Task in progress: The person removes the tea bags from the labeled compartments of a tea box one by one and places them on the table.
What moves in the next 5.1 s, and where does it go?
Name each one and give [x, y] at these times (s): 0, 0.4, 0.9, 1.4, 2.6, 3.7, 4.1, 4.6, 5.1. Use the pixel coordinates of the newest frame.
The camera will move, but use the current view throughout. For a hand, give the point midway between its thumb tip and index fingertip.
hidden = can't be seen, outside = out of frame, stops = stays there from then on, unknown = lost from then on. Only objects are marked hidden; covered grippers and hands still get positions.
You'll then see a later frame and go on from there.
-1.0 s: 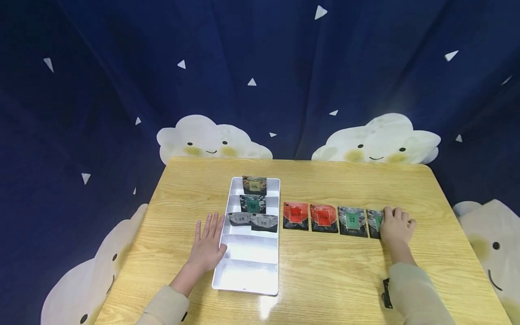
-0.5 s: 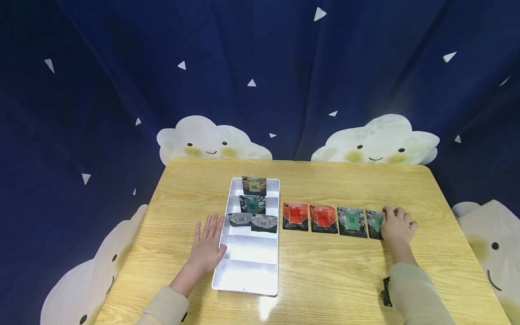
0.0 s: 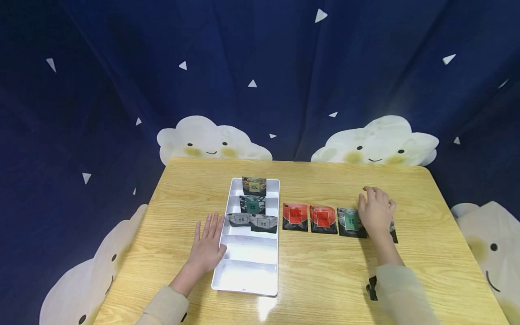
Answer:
silver-gray tea bag: [263, 223] [263, 223] [263, 223] [260, 224] [259, 224] [294, 217] [294, 237] [294, 249] [294, 248]
right hand: [365, 191] [323, 190] [277, 206] [260, 217] [261, 219] [297, 208] [296, 227] [295, 233] [295, 234]

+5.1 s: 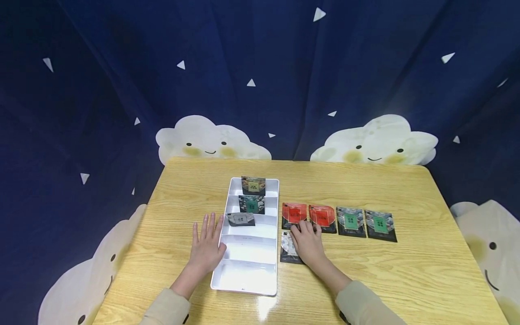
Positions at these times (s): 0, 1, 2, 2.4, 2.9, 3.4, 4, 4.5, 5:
silver-gray tea bag: [241, 219] [241, 219] [238, 219] [237, 220] [236, 220] [238, 220] [249, 210] [286, 213] [318, 221]
right hand: [294, 233] [289, 218] [243, 215] [239, 216] [239, 217] [241, 215] [252, 206] [288, 203] [320, 213]

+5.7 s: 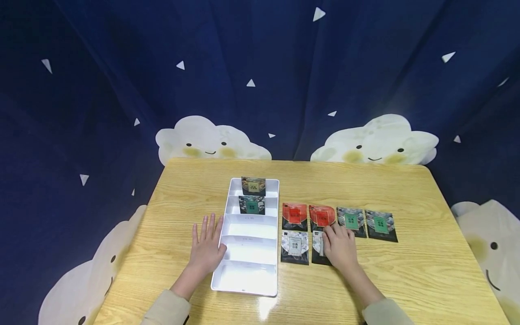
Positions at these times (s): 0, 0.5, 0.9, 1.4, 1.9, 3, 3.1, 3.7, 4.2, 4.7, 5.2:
dark green tea bag: [252, 206] [252, 206] [252, 206] [252, 206] [252, 206] [246, 205] [246, 205] [245, 207] [246, 209] [246, 202] [259, 194]
right hand: [326, 233] [324, 236] [324, 235] [322, 230] [294, 206] [249, 197] [249, 197] [248, 201] [250, 203] [250, 197] [267, 190]

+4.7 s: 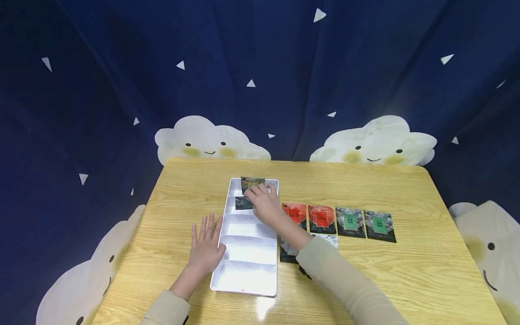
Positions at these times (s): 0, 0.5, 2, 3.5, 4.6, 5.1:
dark green tea bag: [247, 202] [259, 193] [354, 237] [351, 253] stops
right hand: [249, 197] [267, 190] [357, 228] [352, 240] [310, 200] [273, 182]

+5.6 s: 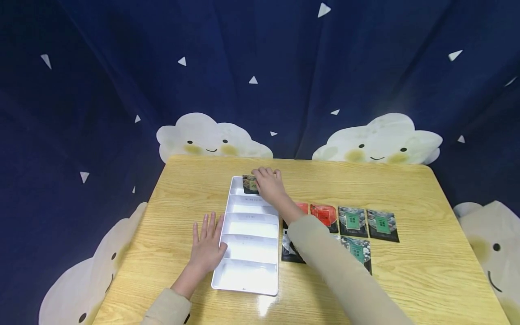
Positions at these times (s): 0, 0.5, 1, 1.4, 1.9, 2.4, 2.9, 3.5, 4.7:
gold-brown tea bag: [253, 184] [251, 185] [251, 189] [253, 187] [265, 184] [304, 190] [352, 205] [384, 229] [385, 260]
right hand: [255, 177] [254, 183] [253, 186] [255, 183] [269, 178] [309, 182] [360, 198] [393, 222] [386, 245]

